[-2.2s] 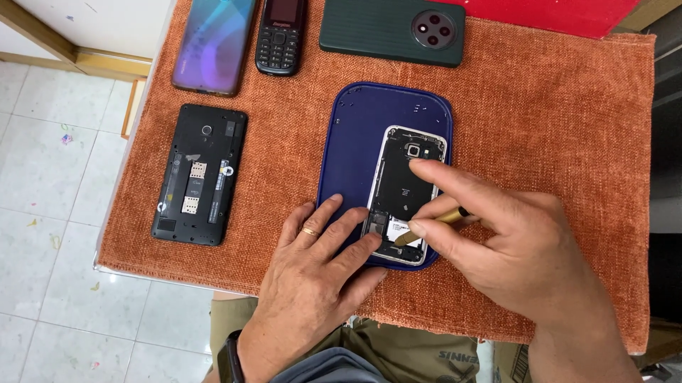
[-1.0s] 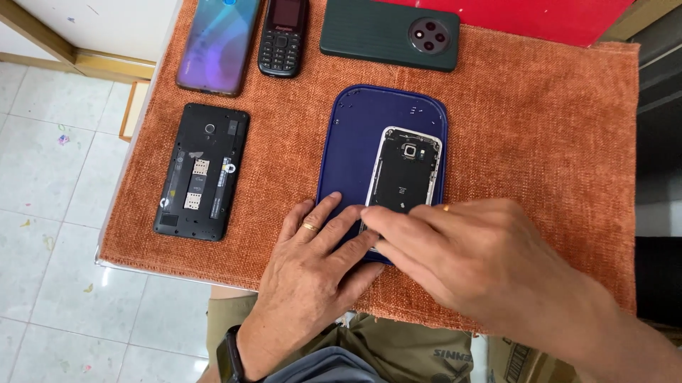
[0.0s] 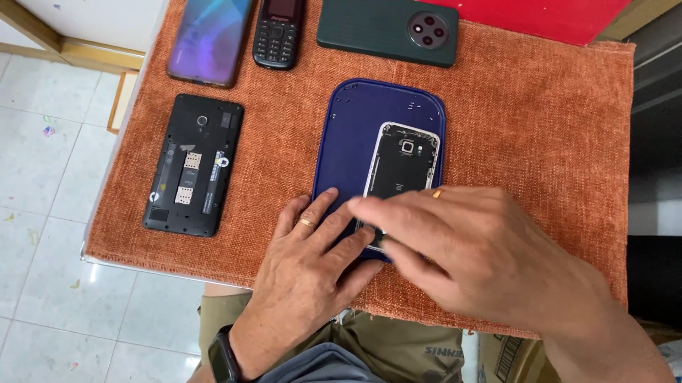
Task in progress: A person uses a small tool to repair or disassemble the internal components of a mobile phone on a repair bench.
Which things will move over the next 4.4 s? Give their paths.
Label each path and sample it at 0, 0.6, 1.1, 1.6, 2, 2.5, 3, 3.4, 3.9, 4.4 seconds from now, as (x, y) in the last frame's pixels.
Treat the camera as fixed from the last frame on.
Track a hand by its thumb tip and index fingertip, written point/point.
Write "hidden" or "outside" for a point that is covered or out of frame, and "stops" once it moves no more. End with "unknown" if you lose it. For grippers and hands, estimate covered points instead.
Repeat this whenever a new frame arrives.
small gold screwdriver: (424, 204) (412, 215) (415, 213) (418, 212) (409, 226) (397, 244) (396, 243) (399, 234) (384, 232) (376, 233)
left hand: (382, 259)/(371, 232) (384, 260)/(369, 233) (382, 263)/(374, 241) (381, 261)/(373, 238) (381, 260)/(372, 239) (378, 261)/(363, 207) (370, 268)/(359, 215) (373, 262)/(359, 215) stops
right hand: (383, 231)/(361, 204) (379, 236)/(360, 203) (378, 233)/(371, 203) (390, 243)/(355, 215) (396, 252)/(348, 207) (391, 231)/(367, 211) (403, 247)/(364, 219) (393, 225)/(383, 204) (385, 224)/(377, 201) (378, 227)/(370, 202)

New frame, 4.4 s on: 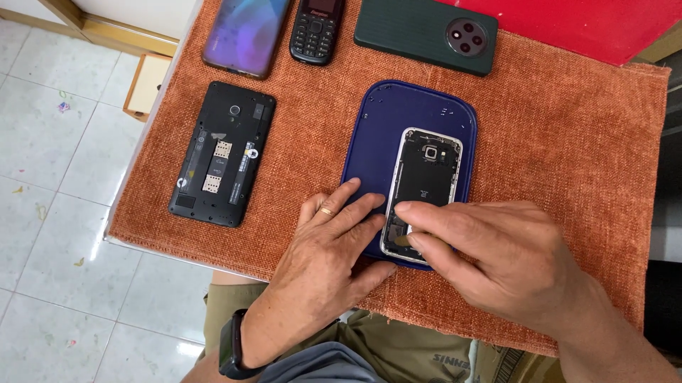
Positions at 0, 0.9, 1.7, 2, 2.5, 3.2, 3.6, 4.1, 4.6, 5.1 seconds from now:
small gold screwdriver: (410, 238) hidden hidden (415, 231) (407, 238) (396, 249) (399, 245) (401, 240) (398, 241) (394, 250)
left hand: (390, 266)/(386, 216) (391, 265)/(393, 221) (392, 263)/(395, 228) (392, 266)/(393, 230) (340, 210)/(383, 182) (351, 222)/(399, 214) (346, 226)/(395, 218) (359, 225)/(396, 226) (353, 228)/(395, 222) (351, 223)/(394, 220)
right hand: (411, 232)/(407, 207) (392, 237)/(374, 198) (379, 238)/(366, 199) (383, 241)/(365, 188) (412, 227)/(378, 193) (406, 251)/(370, 219) (393, 247)/(374, 214) (420, 256)/(378, 213) (409, 236)/(387, 208) (397, 246)/(385, 218)

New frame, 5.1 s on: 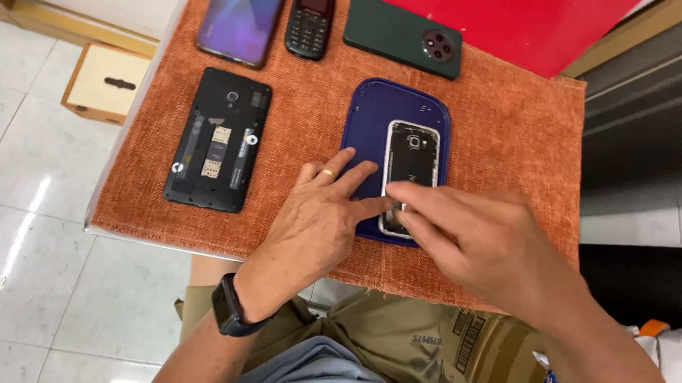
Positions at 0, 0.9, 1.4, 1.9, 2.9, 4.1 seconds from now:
right hand: (405, 218)/(395, 193) (415, 211)/(397, 181) (413, 219)/(405, 190) (414, 226)/(392, 193) (407, 216)/(388, 180) (413, 202)/(404, 173)

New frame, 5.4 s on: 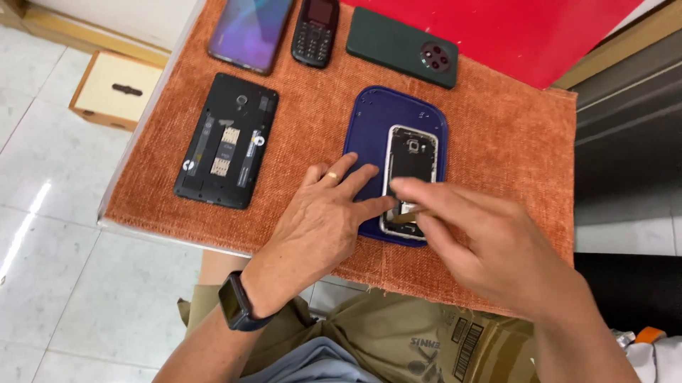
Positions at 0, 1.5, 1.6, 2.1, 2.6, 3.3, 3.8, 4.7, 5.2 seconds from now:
right hand: (422, 223)/(394, 185) (418, 227)/(399, 188) (411, 207)/(407, 171) (417, 219)/(393, 191) (411, 203)/(397, 180) (417, 225)/(387, 193) (413, 206)/(400, 178) (418, 213)/(402, 177) (411, 207)/(405, 179)

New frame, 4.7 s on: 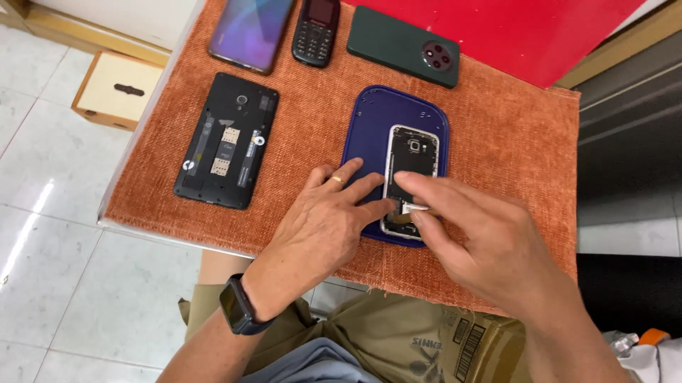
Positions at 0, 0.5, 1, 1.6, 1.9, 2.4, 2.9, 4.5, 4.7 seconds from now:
small gold screwdriver: (410, 218) (408, 220) (419, 216) (421, 217) (410, 217) (427, 191) (442, 183) hidden hidden
right hand: (420, 213)/(403, 177) (412, 207)/(407, 179) (419, 217)/(404, 173) (421, 213)/(402, 179) (412, 213)/(401, 189) (397, 206)/(394, 182) (408, 214)/(398, 182) (412, 213)/(388, 193) (426, 216)/(389, 193)

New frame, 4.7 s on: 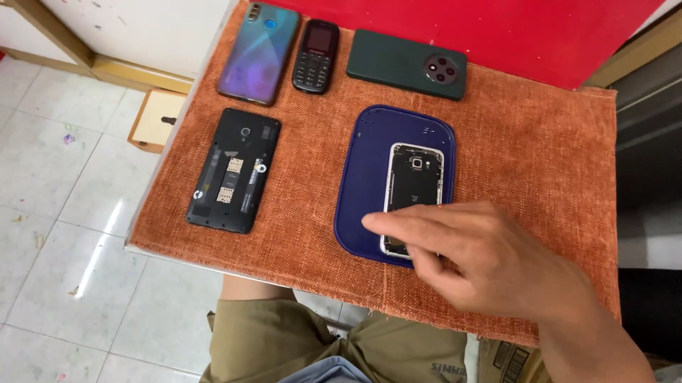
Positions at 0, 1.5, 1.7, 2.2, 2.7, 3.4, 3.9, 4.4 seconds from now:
small gold screwdriver: hidden hidden hidden (409, 233) (404, 244) (398, 242) (401, 237) (387, 235)
right hand: (417, 239)/(369, 219) (408, 230)/(391, 215) (406, 228)/(384, 214) (408, 227)/(389, 210) (412, 245)/(386, 222) (406, 243)/(384, 214) (399, 240)/(382, 206) (392, 241)/(377, 211)

